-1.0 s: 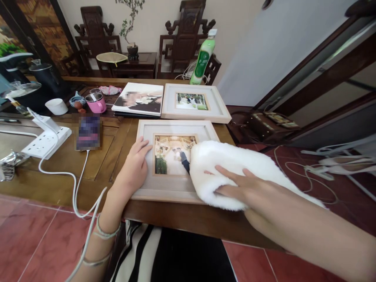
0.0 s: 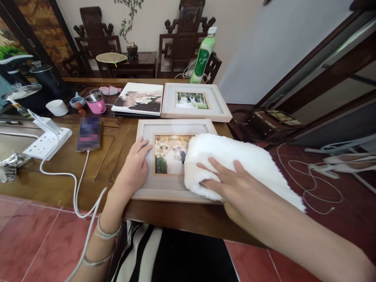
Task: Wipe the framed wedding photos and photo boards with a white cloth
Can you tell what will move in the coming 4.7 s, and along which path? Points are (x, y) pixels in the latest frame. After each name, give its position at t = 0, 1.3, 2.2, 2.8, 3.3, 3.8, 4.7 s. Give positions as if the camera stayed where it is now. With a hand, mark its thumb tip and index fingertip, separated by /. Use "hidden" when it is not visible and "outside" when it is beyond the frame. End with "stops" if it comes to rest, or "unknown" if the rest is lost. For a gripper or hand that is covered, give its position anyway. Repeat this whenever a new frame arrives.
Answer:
white fluffy cloth: (232, 167) (227, 155) (216, 154) (220, 169) (214, 147) (214, 149) (219, 167)
right hand: (234, 197)/(200, 187) (230, 183)/(199, 175) (220, 179)/(189, 172) (229, 198)/(191, 191) (218, 170)/(191, 165) (214, 176)/(189, 169) (228, 194)/(195, 192)

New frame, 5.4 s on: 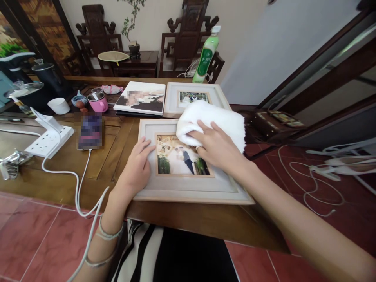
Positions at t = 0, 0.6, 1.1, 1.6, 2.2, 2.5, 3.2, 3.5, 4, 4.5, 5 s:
white fluffy cloth: (211, 126) (213, 187) (210, 122) (222, 180) (224, 148) (236, 182) (218, 142) (229, 175) (211, 122) (239, 199) (209, 140)
right hand: (202, 144)/(187, 134) (235, 216)/(189, 206) (208, 141)/(187, 134) (243, 199)/(202, 193) (223, 170)/(197, 163) (245, 209)/(205, 197) (215, 161)/(192, 153) (241, 202)/(201, 192) (205, 138)/(190, 126) (233, 234)/(193, 218) (205, 161)/(184, 149)

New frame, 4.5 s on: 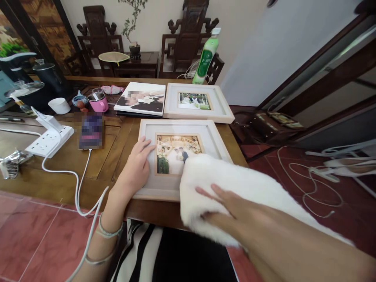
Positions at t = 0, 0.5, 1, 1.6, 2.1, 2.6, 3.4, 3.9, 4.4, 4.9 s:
white fluffy cloth: (238, 199) (209, 140) (206, 155) (204, 174) (201, 153) (204, 177) (218, 188) (214, 140) (222, 183) (208, 156)
right hand: (232, 234)/(192, 218) (205, 161)/(184, 149) (208, 179)/(177, 172) (220, 199)/(181, 196) (210, 178)/(175, 170) (211, 210)/(174, 202) (227, 217)/(185, 209) (235, 165)/(199, 155) (225, 210)/(195, 205) (220, 176)/(187, 170)

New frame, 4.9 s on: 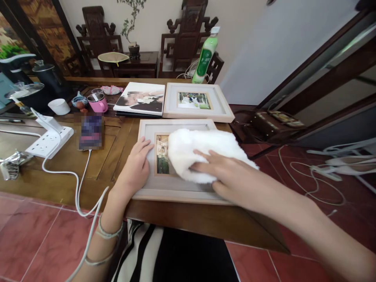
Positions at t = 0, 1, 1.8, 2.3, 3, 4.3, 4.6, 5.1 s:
white fluffy cloth: (208, 155) (209, 140) (216, 152) (202, 165) (199, 165) (203, 185) (201, 181) (200, 177)
right hand: (220, 176)/(188, 170) (207, 161)/(185, 154) (220, 175)/(191, 167) (207, 193)/(177, 187) (211, 191)/(174, 183) (225, 219)/(179, 208) (226, 216)/(180, 202) (216, 208)/(177, 197)

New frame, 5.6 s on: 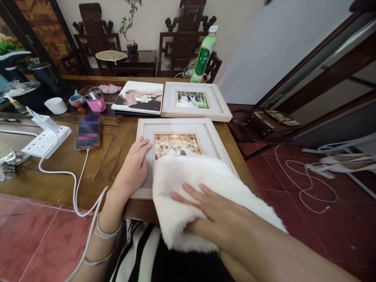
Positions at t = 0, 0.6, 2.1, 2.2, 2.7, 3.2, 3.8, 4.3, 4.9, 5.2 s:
white fluffy cloth: (207, 202) (199, 143) (193, 161) (191, 155) (191, 150) (193, 156) (189, 144) (208, 154) (208, 141) (207, 182)
right hand: (207, 226)/(174, 224) (199, 164)/(176, 157) (208, 187)/(177, 180) (203, 178)/(173, 169) (200, 173)/(174, 169) (210, 179)/(180, 175) (198, 166)/(173, 162) (212, 172)/(201, 185) (204, 161)/(181, 157) (249, 202)/(211, 204)

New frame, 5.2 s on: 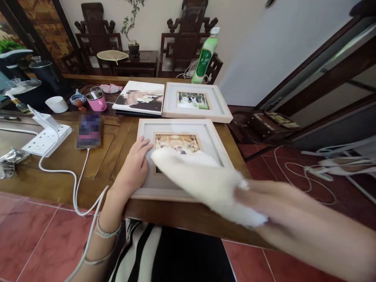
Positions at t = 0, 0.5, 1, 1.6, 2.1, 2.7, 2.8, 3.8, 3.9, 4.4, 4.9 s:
white fluffy cloth: (209, 183) (208, 129) (220, 184) (211, 134) (213, 172) (216, 159) (227, 186) (215, 201) (207, 206) (197, 119) (202, 190)
right hand: (251, 202)/(213, 204) (211, 147)/(188, 144) (235, 212)/(191, 200) (204, 151)/(186, 141) (225, 200)/(188, 184) (214, 185)/(186, 174) (228, 220)/(187, 202) (211, 235)/(176, 226) (211, 243)/(170, 232) (190, 139)/(172, 132) (212, 223)/(172, 219)

